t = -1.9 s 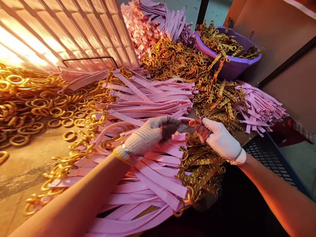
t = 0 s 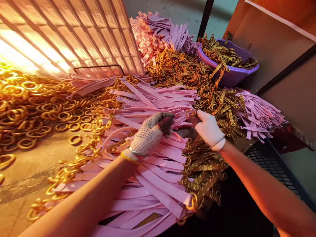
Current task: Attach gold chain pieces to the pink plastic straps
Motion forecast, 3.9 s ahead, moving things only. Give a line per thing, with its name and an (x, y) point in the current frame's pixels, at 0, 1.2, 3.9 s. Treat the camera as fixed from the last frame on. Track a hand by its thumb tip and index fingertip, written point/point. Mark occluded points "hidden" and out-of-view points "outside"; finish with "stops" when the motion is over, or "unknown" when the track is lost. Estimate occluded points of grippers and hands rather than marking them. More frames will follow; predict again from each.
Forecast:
gold chain piece: (194, 116) (187, 134) hidden
pink plastic strap: (179, 122) (184, 126) hidden
left hand: (175, 121)/(175, 120) (187, 135)/(181, 142) (166, 126)/(166, 124)
right hand: (187, 121)/(186, 124) (194, 142)/(188, 141) (175, 145)/(178, 141)

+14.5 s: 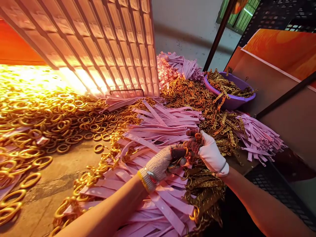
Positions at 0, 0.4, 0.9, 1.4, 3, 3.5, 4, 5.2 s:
pink plastic strap: (175, 143) (181, 137) (161, 144) (161, 148) hidden hidden hidden hidden
gold chain piece: hidden hidden hidden hidden hidden (193, 149) (198, 159) hidden
pink plastic strap: hidden hidden hidden hidden (155, 144) (156, 144) (182, 153) hidden
left hand: (188, 151)/(186, 157) (179, 145)/(181, 137) (189, 148)/(190, 150) (190, 150)/(185, 155) (189, 146)/(189, 145) (179, 166)/(184, 166) (179, 152)/(181, 149) (192, 139)/(188, 136)
right hand: (188, 144)/(189, 136) (188, 143)/(189, 137) (184, 145)/(184, 143) unknown

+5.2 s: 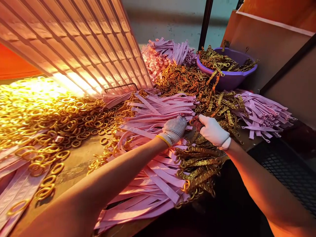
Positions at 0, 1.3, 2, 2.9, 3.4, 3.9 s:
gold chain piece: (196, 119) (184, 129) (182, 130) (182, 148) hidden hidden
pink plastic strap: (151, 134) (141, 131) (142, 133) (167, 135) hidden hidden
gold chain piece: hidden hidden hidden hidden (211, 105) (190, 113)
pink plastic strap: hidden hidden hidden hidden (165, 149) (171, 143)
left hand: (187, 123)/(184, 122) (176, 129)/(171, 138) (179, 138)/(175, 144) (158, 142)/(160, 144) (156, 154)/(154, 159) (160, 150)/(164, 151)
right hand: (196, 126)/(194, 126) (190, 138)/(182, 135) (187, 137)/(181, 133) (187, 160)/(188, 158) (214, 110)/(210, 107) (189, 118)/(186, 118)

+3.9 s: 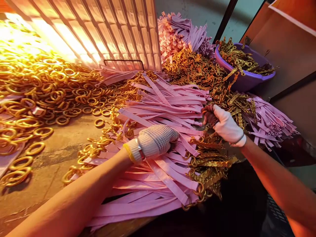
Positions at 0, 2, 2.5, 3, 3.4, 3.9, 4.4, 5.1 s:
gold chain piece: (208, 110) hidden (199, 125) (193, 126) (184, 129) (185, 134) (185, 134) (187, 142)
pink plastic strap: (180, 138) hidden (185, 125) (186, 126) (179, 130) (168, 127) (168, 128) (172, 133)

